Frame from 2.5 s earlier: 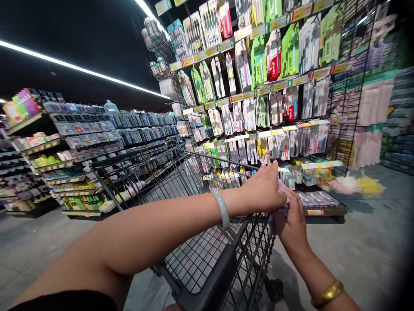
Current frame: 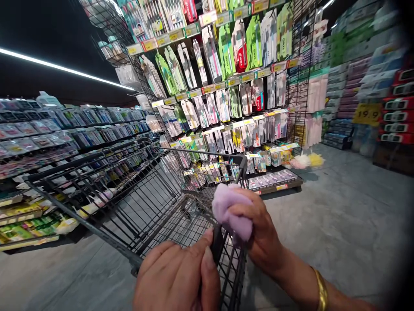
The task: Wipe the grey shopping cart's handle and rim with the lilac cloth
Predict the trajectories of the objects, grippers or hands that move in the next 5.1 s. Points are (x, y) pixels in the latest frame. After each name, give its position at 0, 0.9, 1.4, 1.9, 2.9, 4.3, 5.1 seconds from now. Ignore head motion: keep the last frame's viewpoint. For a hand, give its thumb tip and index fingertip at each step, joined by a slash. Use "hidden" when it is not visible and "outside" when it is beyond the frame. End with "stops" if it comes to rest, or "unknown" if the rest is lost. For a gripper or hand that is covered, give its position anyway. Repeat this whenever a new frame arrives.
lilac cloth: (232, 211) (256, 210) (262, 209) (261, 210) (258, 213) (261, 219) (260, 217)
right hand: (237, 226)/(231, 214) (259, 221)/(261, 202) (261, 214)/(262, 195) unknown

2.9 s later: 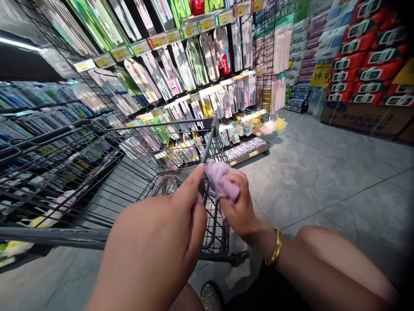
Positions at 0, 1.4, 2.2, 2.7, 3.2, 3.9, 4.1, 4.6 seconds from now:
lilac cloth: (221, 182) (225, 187) (225, 186) (229, 202) (218, 198) (249, 167) (251, 159) (261, 164)
grey wire shopping cart: (136, 190) (129, 191) (126, 193) (111, 199) (109, 190) (124, 186) (131, 188) (147, 178)
left hand: (198, 199)/(201, 168) (196, 190)/(199, 161) (195, 189)/(199, 160) (200, 190)/(202, 160) (177, 229)/(174, 220) (222, 188)/(205, 197) (239, 172)/(224, 177) (216, 153)/(202, 168)
right hand: (224, 199)/(223, 181) (227, 198)/(227, 175) (227, 196)/(226, 174) (223, 210)/(220, 194) (221, 206)/(216, 190) (242, 177)/(243, 158) (245, 170)/(250, 152) (258, 166)/(263, 148)

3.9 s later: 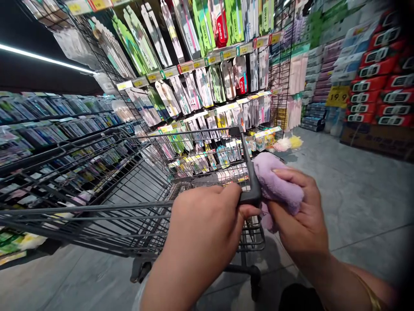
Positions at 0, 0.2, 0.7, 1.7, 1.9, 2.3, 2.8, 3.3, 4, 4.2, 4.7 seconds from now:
lilac cloth: (276, 186) (275, 178) (287, 183) (233, 218) (274, 174) (246, 157) (245, 148) (248, 140) (215, 165) (247, 151) (242, 150)
grey wire shopping cart: (158, 194) (161, 197) (175, 188) (171, 194) (170, 193) (163, 192) (149, 192) (158, 190) (153, 198) (150, 203) (157, 203)
left hand: (251, 206)/(232, 213) (267, 190)/(249, 194) (242, 169)/(225, 183) (218, 168)/(206, 181) (218, 167)/(209, 176) (186, 166)/(185, 174) (197, 163)/(192, 174) (179, 161)/(177, 179) (203, 165)/(200, 179) (192, 170)/(192, 185) (191, 168)/(186, 194)
right hand: (268, 196)/(271, 177) (268, 188)/(273, 170) (283, 186)/(289, 167) (244, 222)/(233, 222) (256, 194)/(253, 188) (245, 170)/(239, 155) (248, 145)/(242, 144) (249, 141)/(247, 134) (215, 163)/(207, 150) (247, 142)/(243, 137) (241, 145)/(235, 129)

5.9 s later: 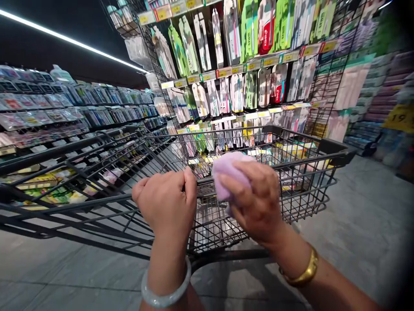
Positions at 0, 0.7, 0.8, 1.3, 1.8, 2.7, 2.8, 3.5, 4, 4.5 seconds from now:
lilac cloth: (230, 175) (223, 186) (243, 178) (223, 199) (240, 195) (277, 194) (269, 193) (277, 204) (271, 208) (250, 220)
grey wire shopping cart: (193, 194) (185, 195) (184, 194) (186, 193) (185, 195) (193, 190) stops
left hand: (187, 174)/(186, 194) (193, 175)/(189, 194) (194, 175)/(190, 194) (196, 178)/(201, 181) (189, 175)/(188, 185) (238, 192)/(244, 184) (240, 190)/(245, 183) (243, 184)/(232, 184) (244, 189)/(229, 193) (242, 187)/(229, 194)
right hand: (234, 191)/(223, 176) (223, 198)/(216, 196) (236, 183)/(235, 173) (223, 206)/(217, 204) (240, 200)/(232, 193) (273, 200)/(270, 196) (270, 201)/(265, 197) (278, 208)/(274, 204) (278, 208)/(272, 206) (249, 227)/(242, 224)

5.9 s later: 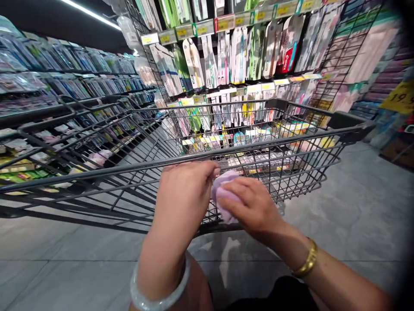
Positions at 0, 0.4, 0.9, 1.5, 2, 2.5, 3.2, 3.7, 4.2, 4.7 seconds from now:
lilac cloth: (226, 195) (212, 201) (203, 228) (211, 205) (241, 188) (277, 177) (248, 201) (249, 204) (269, 193) (261, 197)
grey wire shopping cart: (184, 173) (177, 170) (172, 173) (166, 176) (170, 172) (179, 170) (188, 167) (188, 168) (191, 166) (193, 168)
left hand: (209, 174)/(215, 175) (194, 176)/(197, 186) (196, 174)/(204, 178) (197, 176)/(204, 175) (213, 172)/(207, 177) (238, 169)/(227, 172) (244, 163)/(227, 171) (241, 162)/(228, 170) stops
right hand: (228, 207)/(217, 202) (197, 208)/(191, 208) (199, 199)/(191, 195) (219, 206)/(207, 202) (244, 192)/(238, 191) (272, 183)/(271, 181) (253, 206)/(246, 204) (257, 203)/(251, 201) (280, 195)/(271, 190) unknown

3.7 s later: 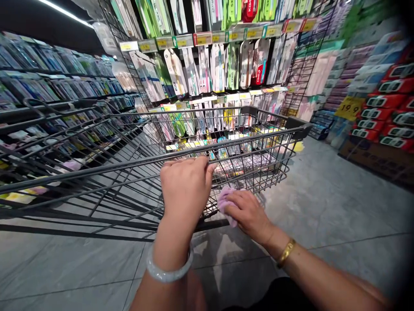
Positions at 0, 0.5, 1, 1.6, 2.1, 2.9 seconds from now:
lilac cloth: (228, 204) (245, 192) (238, 197) (230, 202) (225, 200) (211, 208)
grey wire shopping cart: (165, 173) (168, 171) (170, 173) (163, 172) (157, 174) (148, 177)
left hand: (215, 165)/(204, 173) (215, 164)/(204, 171) (214, 164)/(203, 172) (210, 166)/(207, 163) (205, 166)/(209, 161) (200, 175)/(209, 168)
right hand: (235, 203)/(229, 202) (255, 193)/(246, 190) unknown

